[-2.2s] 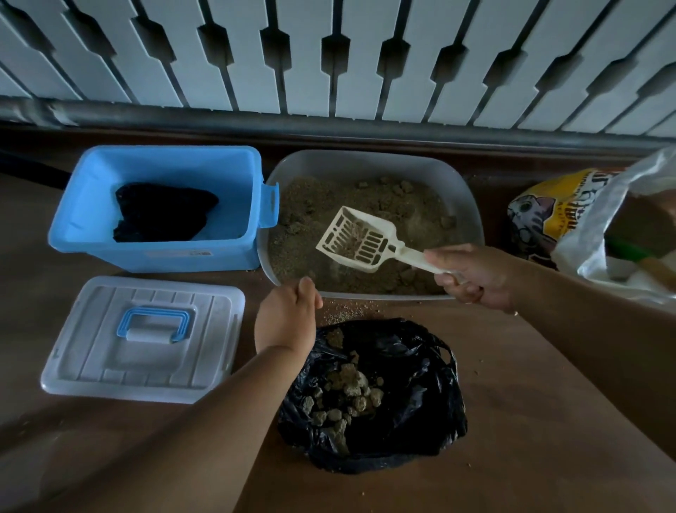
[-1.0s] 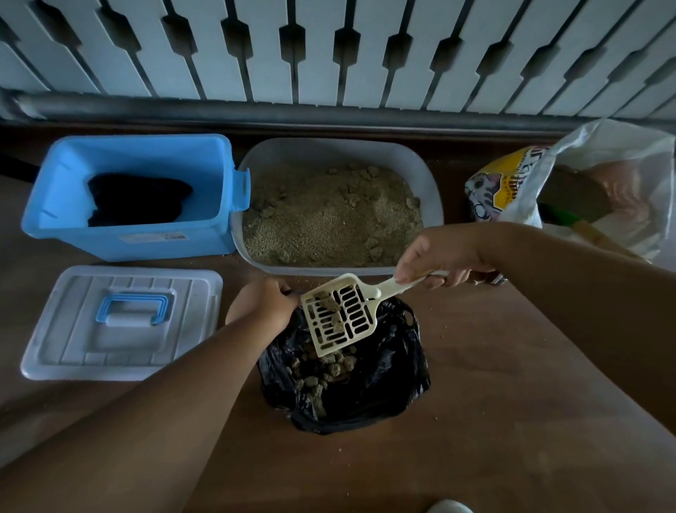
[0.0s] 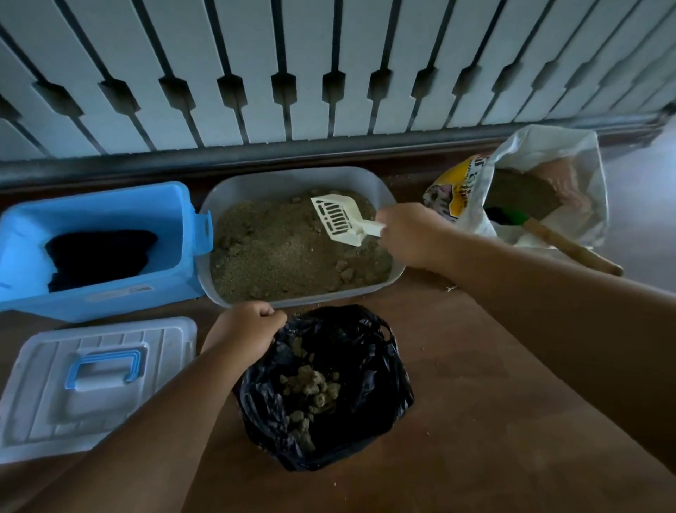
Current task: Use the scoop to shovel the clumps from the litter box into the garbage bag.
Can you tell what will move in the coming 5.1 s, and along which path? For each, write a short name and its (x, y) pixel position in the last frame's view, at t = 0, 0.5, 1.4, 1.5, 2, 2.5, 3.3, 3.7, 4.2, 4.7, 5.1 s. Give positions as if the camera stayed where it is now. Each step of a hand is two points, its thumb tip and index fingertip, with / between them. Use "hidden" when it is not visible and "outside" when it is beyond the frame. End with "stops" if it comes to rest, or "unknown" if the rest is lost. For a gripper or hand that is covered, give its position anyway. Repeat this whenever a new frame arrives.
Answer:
cream slotted litter scoop: (348, 222) (359, 200) (343, 268) (340, 271) (309, 261) (321, 246) (325, 261) (334, 327) (341, 340) (310, 248) (335, 193)
left hand: (284, 312)/(280, 330) (282, 313)/(272, 332) (277, 315)/(267, 330) (278, 313)/(268, 328) (276, 309)/(264, 330) (280, 316)/(274, 327) (281, 316)/(274, 327) (262, 321)/(260, 325) (266, 326)/(265, 329) (245, 274)/(241, 293) (259, 291)/(263, 303)
right hand: (387, 228)/(385, 233) (387, 226)/(381, 209) (367, 253)/(362, 256) (365, 262)/(357, 265) (354, 266)/(342, 265) (370, 254)/(356, 255) (377, 259)/(363, 259) (376, 292)/(365, 300) (356, 299)/(358, 310) (351, 220)/(345, 230) (364, 191)/(356, 180)

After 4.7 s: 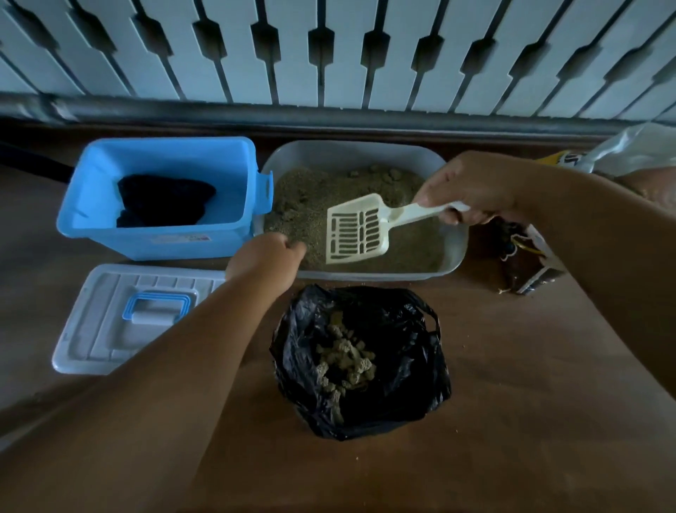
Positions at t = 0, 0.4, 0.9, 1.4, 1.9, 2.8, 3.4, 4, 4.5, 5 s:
cream slotted litter scoop: (375, 224) (406, 171) (397, 156) (376, 179) (365, 184) (352, 193) (394, 192) (412, 234) (393, 250) (377, 254)
left hand: (303, 240)/(295, 259) (313, 260)/(314, 272) (316, 249)/(310, 257) (325, 253)/(316, 258) (324, 255)/(315, 260) (327, 259)/(316, 265) (326, 260)/(317, 267) (326, 263)/(320, 269) stops
right hand: (425, 201)/(415, 211) (440, 173)/(431, 160) (430, 178)/(423, 165) (400, 197)/(393, 186) (391, 204)/(386, 188) (395, 205)/(376, 199) (432, 195)/(418, 201) (444, 226)/(438, 230) (419, 252)/(412, 252) (383, 267)/(403, 275)

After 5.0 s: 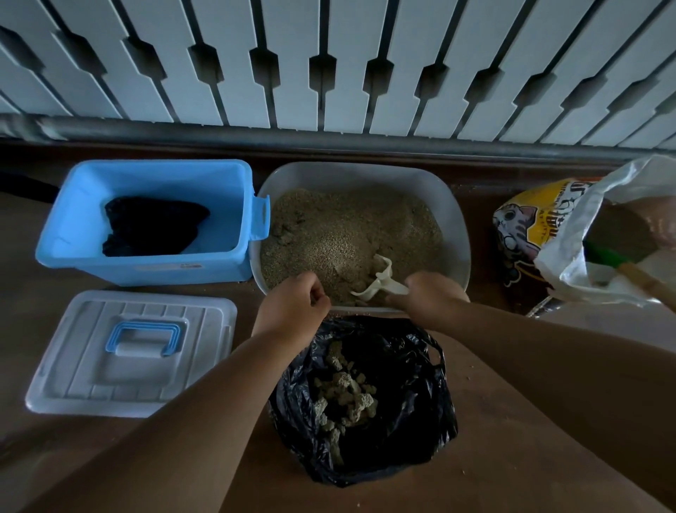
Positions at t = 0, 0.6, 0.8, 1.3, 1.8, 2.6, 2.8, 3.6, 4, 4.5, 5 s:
cream slotted litter scoop: (378, 281) (377, 259) (378, 261) (384, 251) (376, 277) (381, 322) (397, 355) (391, 391) (384, 384) (377, 332) (374, 254)
left hand: (326, 292)/(323, 299) (322, 287)/(323, 290) (329, 291)/(326, 305) (317, 346)/(297, 313) (327, 350)/(312, 353) (305, 362)/(288, 354) (312, 357)/(293, 352) (326, 366)/(323, 370) (326, 373)/(323, 376) (319, 354)/(311, 355) (317, 399)/(308, 355)
right hand: (385, 296)/(405, 304) (393, 288)/(411, 307) (396, 292)/(416, 311) (402, 288)/(423, 307) (401, 307)/(425, 322) (413, 335)/(446, 336) (425, 351)/(457, 346) (413, 379)/(451, 356) (410, 372)/(450, 354) (408, 328)/(443, 327) (407, 262)/(438, 280)

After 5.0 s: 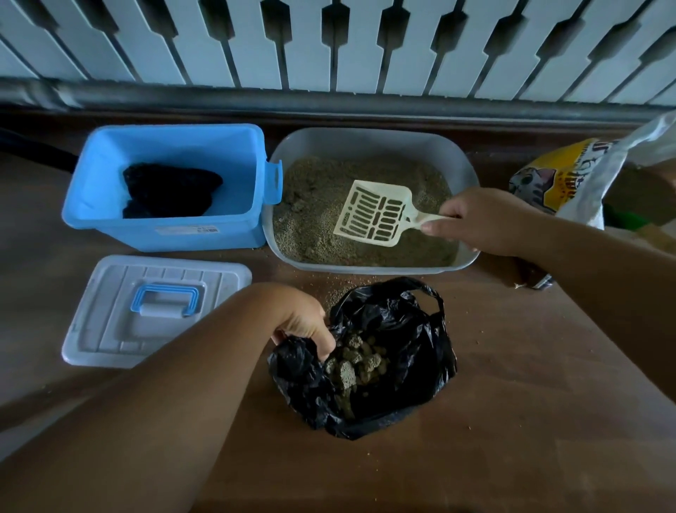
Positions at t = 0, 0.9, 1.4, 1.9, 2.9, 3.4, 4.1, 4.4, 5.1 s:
cream slotted litter scoop: (387, 216) (343, 162) (315, 170) (328, 199) (308, 189) (349, 215) (430, 192) (428, 229) (387, 245)
left hand: (330, 355)/(321, 317) (318, 266)/(311, 262) (317, 260)/(311, 258) (315, 262)/(311, 259) (314, 262)/(308, 259) (316, 264)/(312, 259) (333, 268)/(328, 265) (345, 267)/(339, 263) (338, 266)/(338, 266)
right hand: (419, 223)/(451, 241) (374, 169)/(372, 172) (346, 188)/(338, 175) (375, 193)/(354, 194) (341, 200)/(330, 196) (399, 202)/(374, 201) (468, 184)/(467, 195) (459, 210)/(472, 225) (414, 242)/(411, 253)

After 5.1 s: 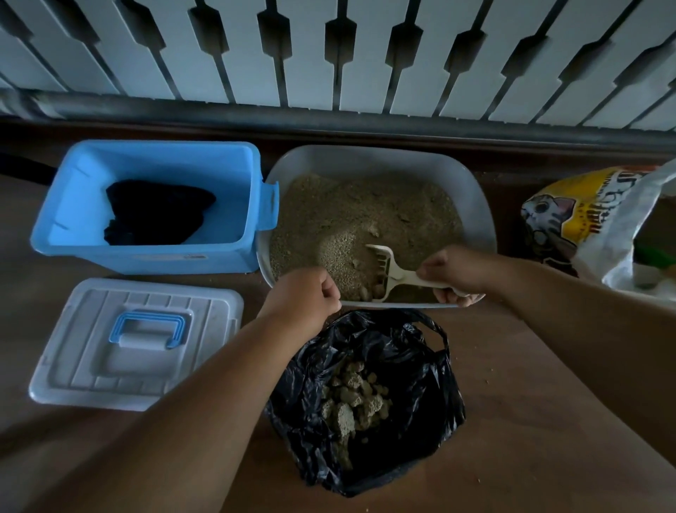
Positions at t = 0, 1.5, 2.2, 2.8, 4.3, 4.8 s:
cream slotted litter scoop: (391, 274) (390, 251) (387, 274) (368, 341) (392, 271) (366, 273)
left hand: (337, 298)/(337, 298) (338, 282)/(334, 290) (361, 349)/(340, 328) (298, 323)/(284, 322) (315, 301)/(296, 312) (306, 295)/(297, 309)
right hand: (420, 271)/(416, 283) (428, 258)/(431, 290) (431, 270)/(454, 307) (404, 353)/(426, 318) (418, 269)/(436, 269) (377, 278)/(391, 291)

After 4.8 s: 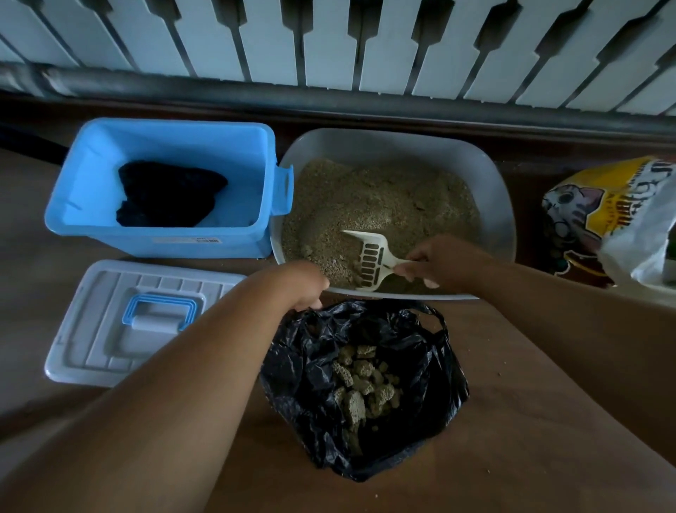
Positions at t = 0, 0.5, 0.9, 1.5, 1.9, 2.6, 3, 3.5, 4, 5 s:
cream slotted litter scoop: (380, 261) (377, 237) (409, 239) (403, 257) (388, 287) (382, 321) (386, 302) (376, 226) (325, 216) (375, 208)
left hand: (320, 282)/(310, 296) (312, 292)/(305, 279) (320, 293)/(317, 276) (342, 303)/(316, 290) (321, 294)/(303, 292) (319, 294)/(312, 309) (319, 292)/(313, 306) (324, 292)/(316, 308) (320, 283)/(306, 294) (319, 285)/(303, 293)
right hand: (392, 267)/(406, 280) (407, 252)/(414, 273) (439, 257)/(450, 284) (433, 270)/(451, 294) (438, 295)/(460, 299) (463, 296)/(459, 294) (452, 315)/(459, 310) (430, 248)/(432, 253) (373, 219)/(357, 206) (418, 195)/(389, 197)

